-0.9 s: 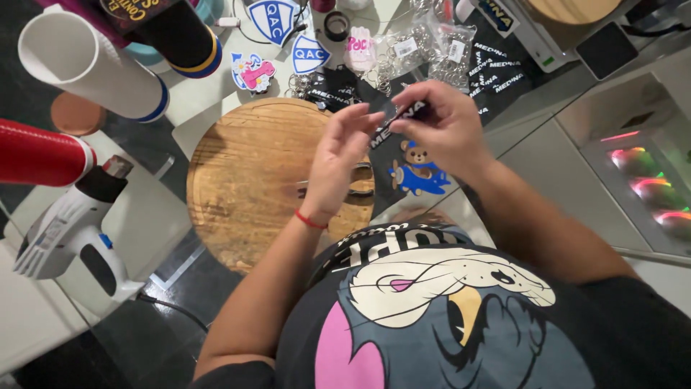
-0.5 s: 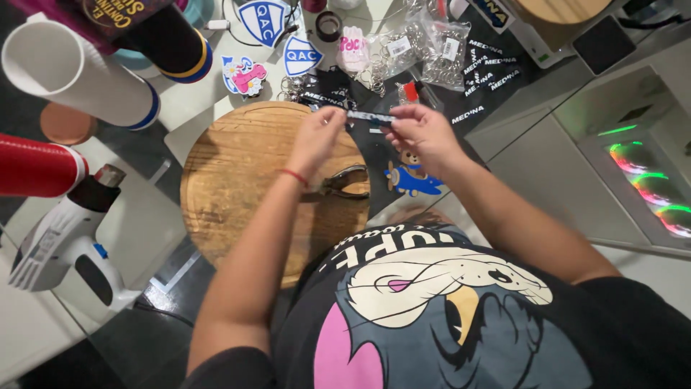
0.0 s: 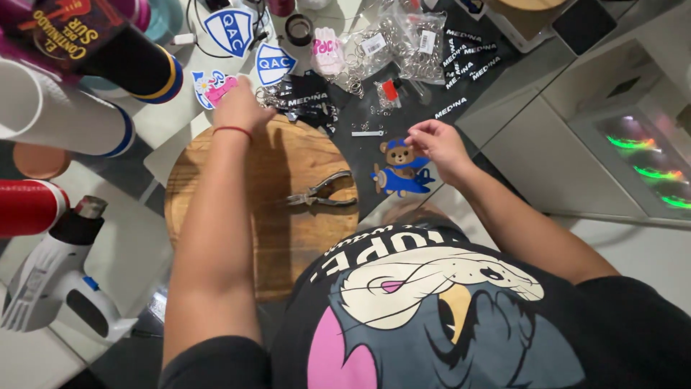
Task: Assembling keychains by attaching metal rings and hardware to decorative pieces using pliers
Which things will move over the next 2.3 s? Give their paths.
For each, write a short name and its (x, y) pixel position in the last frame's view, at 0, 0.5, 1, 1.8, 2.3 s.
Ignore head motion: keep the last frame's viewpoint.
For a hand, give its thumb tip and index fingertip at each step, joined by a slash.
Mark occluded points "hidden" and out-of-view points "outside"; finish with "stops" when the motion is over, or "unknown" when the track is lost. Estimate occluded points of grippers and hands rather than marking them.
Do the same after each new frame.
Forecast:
metal key ring with chain: hidden hidden hidden (360, 92) (378, 121)
left hand: (274, 117)/(250, 91) (305, 179)/(304, 174) (350, 111)/(348, 103) (363, 87)/(361, 83) (373, 118)/(374, 119)
right hand: (409, 132)/(410, 129) (372, 115)/(370, 111) (373, 121)/(369, 113) (385, 109)/(384, 101) (388, 121)/(383, 115)

